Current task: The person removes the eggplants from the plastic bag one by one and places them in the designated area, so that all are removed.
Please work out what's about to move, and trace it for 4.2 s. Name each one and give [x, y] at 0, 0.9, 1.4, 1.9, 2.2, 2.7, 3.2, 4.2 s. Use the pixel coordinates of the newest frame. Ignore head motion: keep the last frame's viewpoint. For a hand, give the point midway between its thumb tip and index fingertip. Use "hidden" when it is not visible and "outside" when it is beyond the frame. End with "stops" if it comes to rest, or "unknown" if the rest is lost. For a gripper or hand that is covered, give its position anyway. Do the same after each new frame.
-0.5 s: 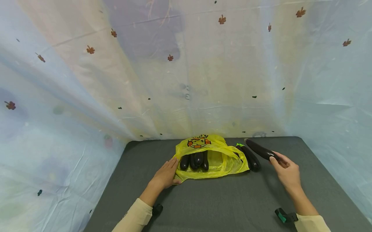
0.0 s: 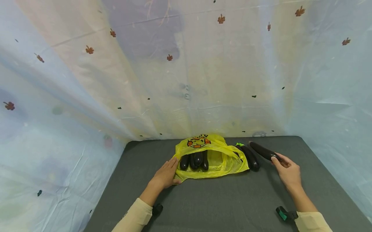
right hand: [272, 156] [269, 159] [268, 163] [267, 165] [267, 165] [269, 163] [265, 160] [240, 163]

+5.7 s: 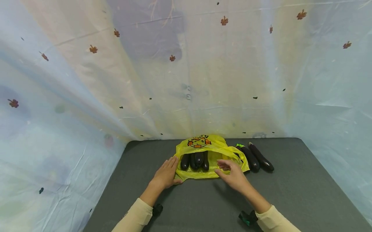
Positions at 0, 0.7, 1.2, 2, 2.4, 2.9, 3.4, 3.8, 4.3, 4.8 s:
dark eggplant with green stem: [199, 158] [199, 158] [199, 158] [199, 158] [199, 158] [200, 158] [202, 158] [205, 159] [210, 159] [215, 160]
right hand: [214, 166] [205, 165] [200, 163] [197, 160] [196, 161] [197, 161] [201, 162] [206, 162] [212, 163] [218, 164]

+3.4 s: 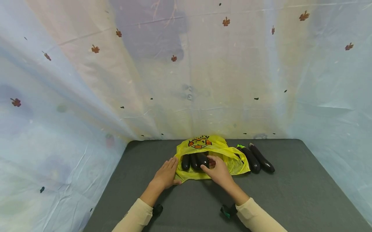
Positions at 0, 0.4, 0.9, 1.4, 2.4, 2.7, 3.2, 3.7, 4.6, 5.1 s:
dark eggplant with green stem: [202, 159] [206, 159] [211, 159] [215, 160] [229, 162] [236, 160] [248, 156] [258, 153] [269, 151] [269, 152]
right hand: [202, 163] [206, 163] [213, 163] [219, 165] [237, 167] [245, 166] [258, 164] [267, 160] [276, 157] [276, 158]

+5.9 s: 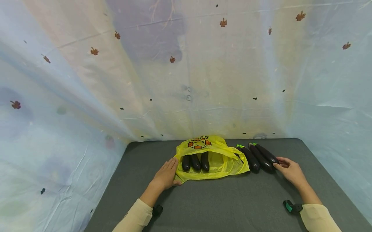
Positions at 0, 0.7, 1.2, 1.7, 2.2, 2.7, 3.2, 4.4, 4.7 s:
right hand: [275, 162] [275, 162] [278, 161] [276, 158] [264, 157] [251, 159] [237, 163] [211, 169] [208, 170]

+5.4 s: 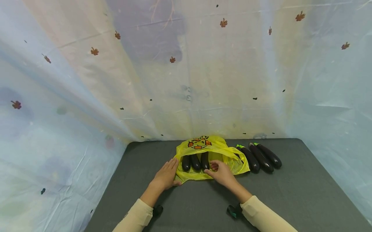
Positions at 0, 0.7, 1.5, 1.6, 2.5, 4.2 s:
slender dark curved eggplant: [205, 161] [205, 161] [205, 161] [205, 161] [209, 161] [225, 165]
right hand: [205, 168] [204, 167] [203, 167] [204, 167] [210, 166] [234, 168]

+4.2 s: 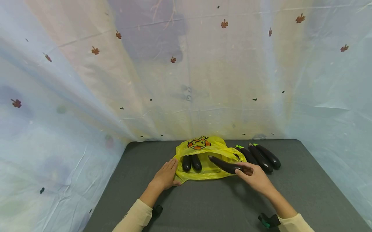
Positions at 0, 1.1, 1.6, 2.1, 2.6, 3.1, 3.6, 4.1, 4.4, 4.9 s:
slender dark curved eggplant: [225, 166] [243, 162] [251, 158] [263, 151] [273, 149] [278, 151] [277, 153] stops
right hand: [233, 168] [257, 166] [263, 162] [272, 156] [281, 154] [285, 156] [285, 158] [284, 161] stops

